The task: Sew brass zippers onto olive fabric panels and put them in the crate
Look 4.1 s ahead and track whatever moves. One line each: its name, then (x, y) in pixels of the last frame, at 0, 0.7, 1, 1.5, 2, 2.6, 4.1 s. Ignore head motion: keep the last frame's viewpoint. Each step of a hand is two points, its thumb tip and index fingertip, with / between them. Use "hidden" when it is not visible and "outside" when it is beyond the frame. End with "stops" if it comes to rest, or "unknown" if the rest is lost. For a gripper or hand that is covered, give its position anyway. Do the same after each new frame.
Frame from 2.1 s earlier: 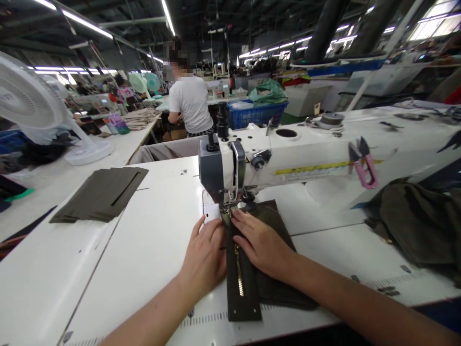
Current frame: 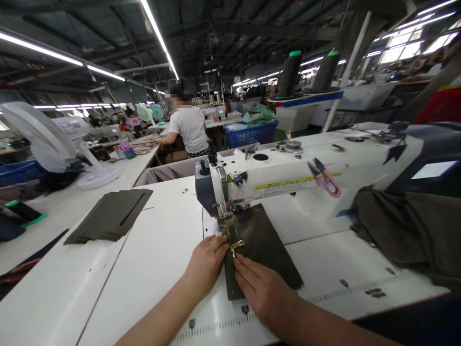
olive fabric panel with brass zipper and facing: (258, 250) (252, 236) (250, 231) (247, 236) (246, 234) (250, 229) (243, 220)
left hand: (225, 251)/(232, 247) (224, 241)/(231, 236) (224, 238)/(231, 232) (219, 254)/(227, 236) (218, 253)/(226, 237) (221, 245)/(231, 238) (220, 227)/(223, 231)
right hand: (243, 284)/(232, 274) (237, 256)/(227, 251) (236, 250)/(225, 245) (232, 226)/(235, 225) unknown

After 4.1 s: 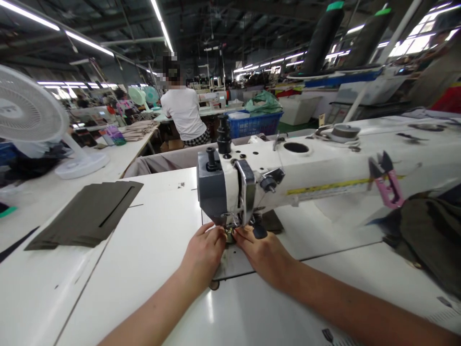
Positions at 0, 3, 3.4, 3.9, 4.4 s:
olive fabric panel with brass zipper and facing: (254, 227) (283, 271) (286, 266) (283, 260) (280, 255)
left hand: (225, 236)/(227, 239) (225, 252)/(229, 242) (227, 250)/(232, 247) (227, 246)/(231, 244) (225, 242)/(228, 242)

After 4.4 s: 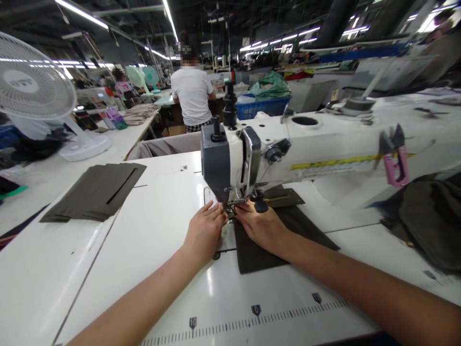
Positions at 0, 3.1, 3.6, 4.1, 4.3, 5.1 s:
olive fabric panel with brass zipper: hidden outside outside (407, 296) (308, 278) hidden
olive slotted facing strip: hidden (160, 208) (169, 221) (180, 235) stops
left hand: (225, 219)/(228, 220) (165, 245)/(159, 220) unknown

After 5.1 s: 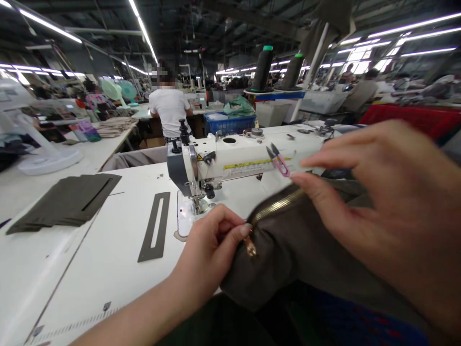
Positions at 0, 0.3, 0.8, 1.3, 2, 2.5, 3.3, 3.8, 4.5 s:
olive fabric panel with brass zipper: (303, 245) (229, 250) (233, 248) (243, 249) (231, 241) (232, 247) (234, 252) (235, 251) (232, 242)
olive slotted facing strip: (156, 226) (156, 226) (156, 226) (156, 226) (151, 233) (174, 290) (204, 274) (207, 265) (203, 252)
left hand: (245, 225)/(239, 233) (198, 252)/(198, 238) (211, 284)/(207, 242) (219, 289)/(208, 225) (169, 273)/(160, 226) (169, 331)/(174, 263) (189, 230)/(197, 223) (196, 234)/(204, 227) (195, 236)/(203, 224)
right hand: (303, 180)/(300, 173) (239, 237)/(248, 235) (243, 223)/(247, 225) (247, 210)/(249, 204) (214, 255)/(200, 236) (211, 254)/(199, 253) (215, 247)/(205, 230) (214, 241)/(205, 224) (205, 240)/(199, 220)

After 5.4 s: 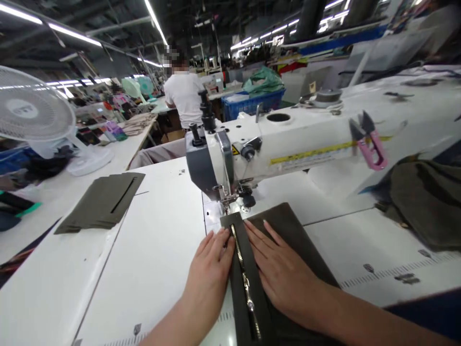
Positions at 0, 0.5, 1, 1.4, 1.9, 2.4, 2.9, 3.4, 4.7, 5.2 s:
olive fabric panel with brass zipper: (277, 271) (269, 248) (269, 245) (272, 248) (268, 234) (268, 231) (269, 228) (264, 215) (260, 214) (260, 209)
olive slotted facing strip: (245, 281) (242, 259) (242, 258) (243, 258) (241, 248) (236, 243) (238, 234) (235, 220) (234, 220) (237, 215)
left hand: (227, 255)/(238, 240) (225, 231)/(234, 222) (227, 231)/(234, 220) (229, 229)/(234, 219) (228, 222)/(233, 217) (223, 239)/(234, 226) (228, 243)/(236, 235) (230, 225)/(234, 219) (237, 245)/(238, 251) (236, 243)/(239, 245)
right hand: (259, 263)/(234, 239) (252, 240)/(231, 221) (251, 239)/(232, 222) (253, 238)/(233, 218) (243, 226)/(228, 212) (252, 287)/(244, 283) (251, 285)/(241, 280) (243, 253)/(235, 253) (239, 209)/(236, 215) (239, 209)/(241, 209)

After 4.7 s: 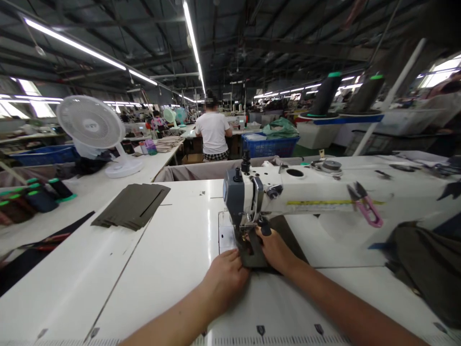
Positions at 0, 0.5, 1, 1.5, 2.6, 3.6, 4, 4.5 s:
olive fabric panel with brass zipper: (274, 244) (274, 240) (275, 239) (273, 241) (277, 241) (273, 233) (272, 230) (268, 230)
olive slotted facing strip: (249, 245) (252, 241) (251, 239) (250, 241) (252, 246) (249, 238) (248, 234) (247, 235)
left hand: (251, 268)/(250, 275) (249, 266)/(250, 270) (248, 268)/(249, 272) (248, 269)/(249, 271) (244, 269)/(251, 263) (244, 252)/(248, 250) (241, 243)/(246, 240) (240, 242)/(243, 240)

